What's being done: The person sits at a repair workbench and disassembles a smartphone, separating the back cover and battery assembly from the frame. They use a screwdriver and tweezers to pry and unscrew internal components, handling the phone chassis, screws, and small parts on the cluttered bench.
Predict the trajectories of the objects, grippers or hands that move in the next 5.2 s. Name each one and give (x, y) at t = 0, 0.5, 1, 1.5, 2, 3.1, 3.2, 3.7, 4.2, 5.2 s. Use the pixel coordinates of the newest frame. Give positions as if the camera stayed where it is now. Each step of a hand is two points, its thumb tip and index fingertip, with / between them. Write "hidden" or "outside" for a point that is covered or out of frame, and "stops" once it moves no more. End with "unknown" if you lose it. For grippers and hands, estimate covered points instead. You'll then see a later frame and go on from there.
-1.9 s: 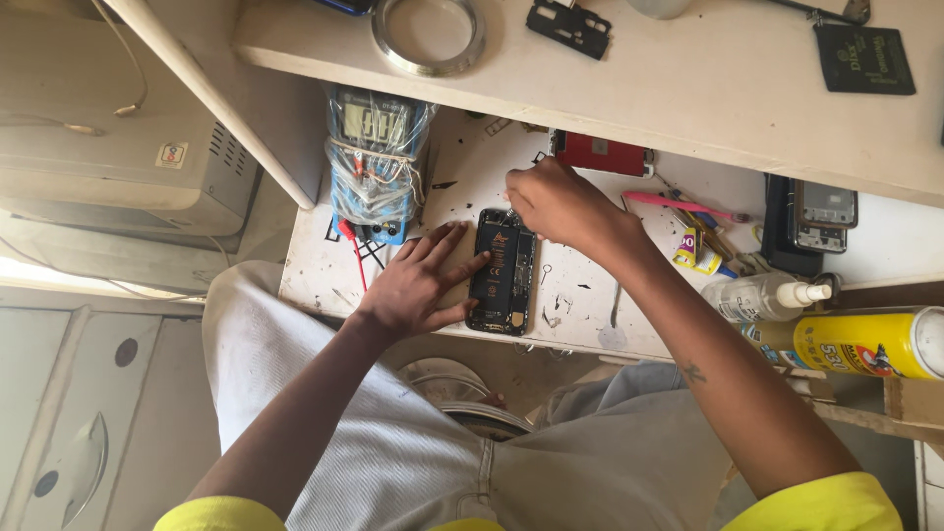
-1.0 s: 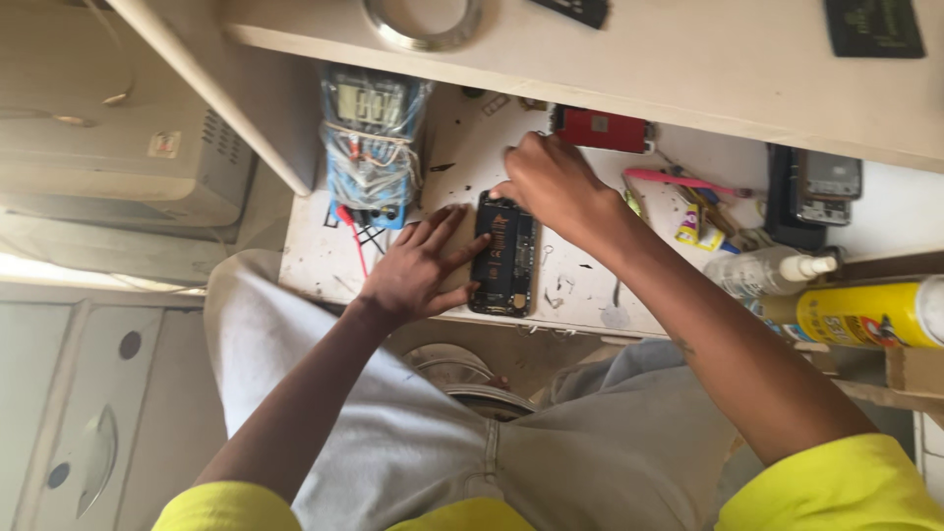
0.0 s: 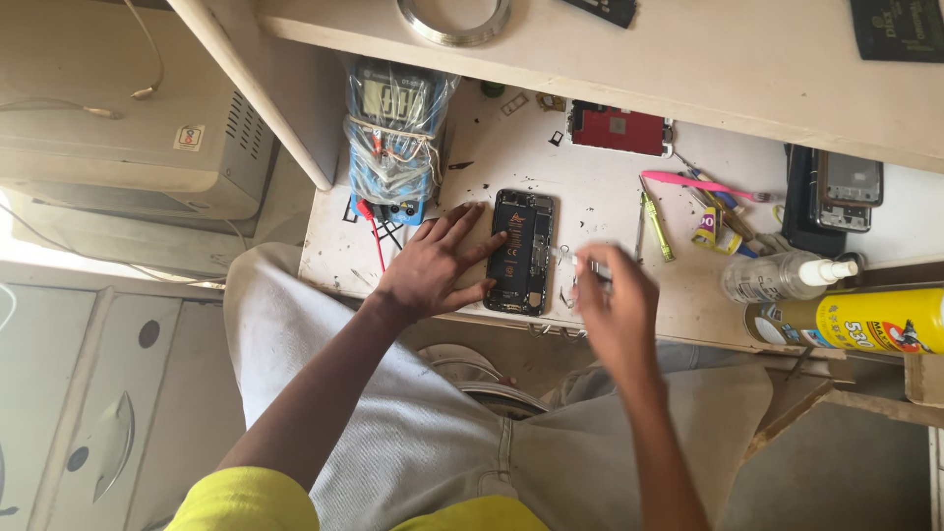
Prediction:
thin silver screwdriver: (577, 264) (576, 319) (547, 318) (530, 306) (526, 302) (499, 286) hidden hidden hidden hidden
left hand: (494, 285)/(509, 229) (492, 280)/(500, 222) (482, 303)/(482, 320) (499, 293)/(507, 307) (504, 292)/(512, 310) (500, 287)/(508, 305) (501, 286)/(508, 302) (499, 275)/(508, 291) (500, 270)/(509, 290) (490, 272)/(505, 287)
right hand: (577, 262)/(578, 257) (579, 323)/(581, 315) (544, 325)/(548, 315) (534, 316)/(535, 302) (519, 298)/(527, 291) (502, 280)/(530, 287) (503, 282)/(523, 288) (496, 273)/(486, 265) (497, 266)/(508, 261) (496, 266)/(507, 269)

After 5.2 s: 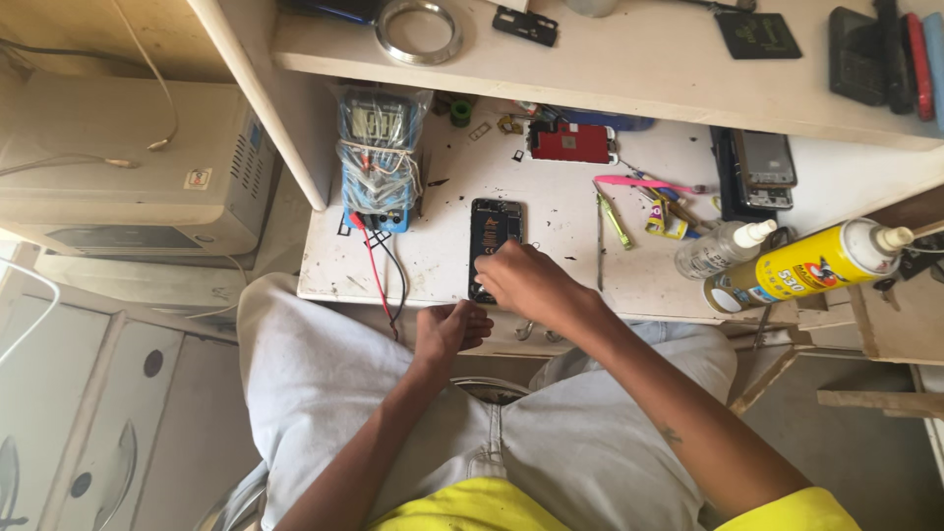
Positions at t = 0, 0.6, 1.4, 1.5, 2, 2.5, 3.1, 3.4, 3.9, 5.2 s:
thin silver screwdriver: hidden hidden hidden hidden (479, 291) (483, 290) (481, 289) (493, 288) (512, 288) (505, 291)
right hand: (478, 277)/(488, 280) (477, 283)/(480, 276) (480, 292)/(493, 287) (482, 290)/(485, 284) (486, 283)/(492, 272) (490, 285)/(485, 278) (485, 291)/(485, 275) (482, 284)/(489, 273) (516, 289)/(521, 279) (511, 296)/(513, 285)

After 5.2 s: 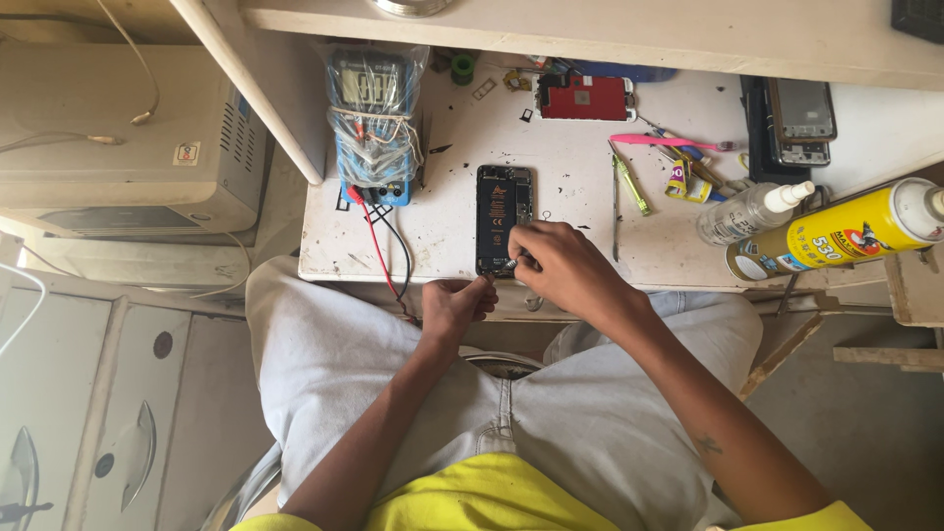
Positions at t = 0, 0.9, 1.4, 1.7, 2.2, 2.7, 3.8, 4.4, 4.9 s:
thin silver screwdriver: (515, 261) (507, 263) hidden hidden hidden (494, 264) hidden hidden hidden
right hand: (521, 266)/(524, 255) (512, 267)/(515, 257) (501, 253)/(516, 249) (498, 263)/(496, 256) (501, 265)/(513, 261) (499, 264)/(503, 255) (498, 257)/(502, 247) stops

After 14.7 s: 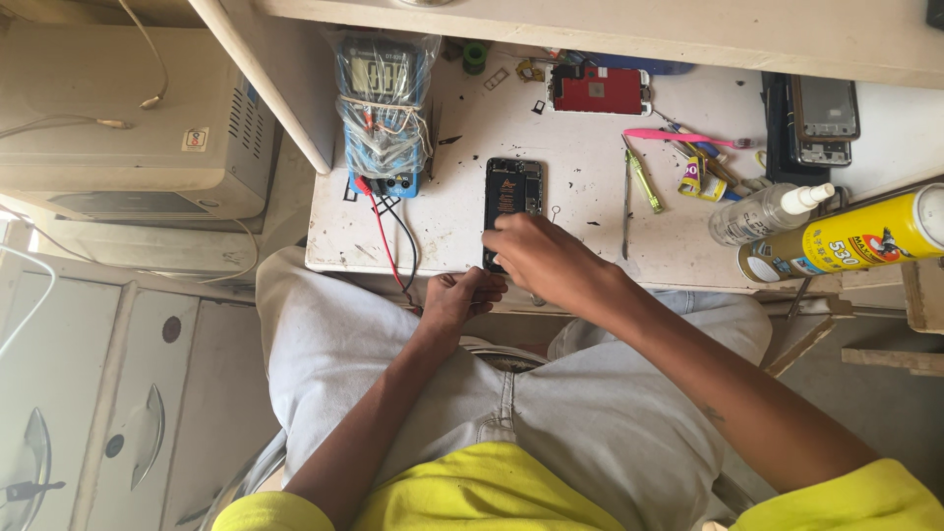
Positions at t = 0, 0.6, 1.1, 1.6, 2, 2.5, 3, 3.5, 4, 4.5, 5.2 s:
thin silver screwdriver: hidden hidden hidden hidden hidden hidden hidden hidden (487, 272) (587, 242) (592, 186)
left hand: (489, 257)/(510, 270) (483, 256)/(504, 271) (482, 260)/(502, 275) (482, 266)/(501, 280) (483, 267)/(498, 282) (483, 267)/(498, 281) (482, 263)/(496, 285) (479, 276)/(483, 297) (477, 267)/(491, 297) (475, 266)/(475, 289) (483, 263)/(487, 286)
right hand: (497, 258)/(509, 257) (493, 251)/(508, 243) (482, 256)/(487, 248) (508, 274)/(503, 274) (493, 277)/(492, 270) (507, 274)/(497, 250) (498, 287)/(489, 260) (495, 299)/(485, 278) (493, 275)/(501, 270) (582, 260)/(594, 268) (617, 208)/(631, 212)

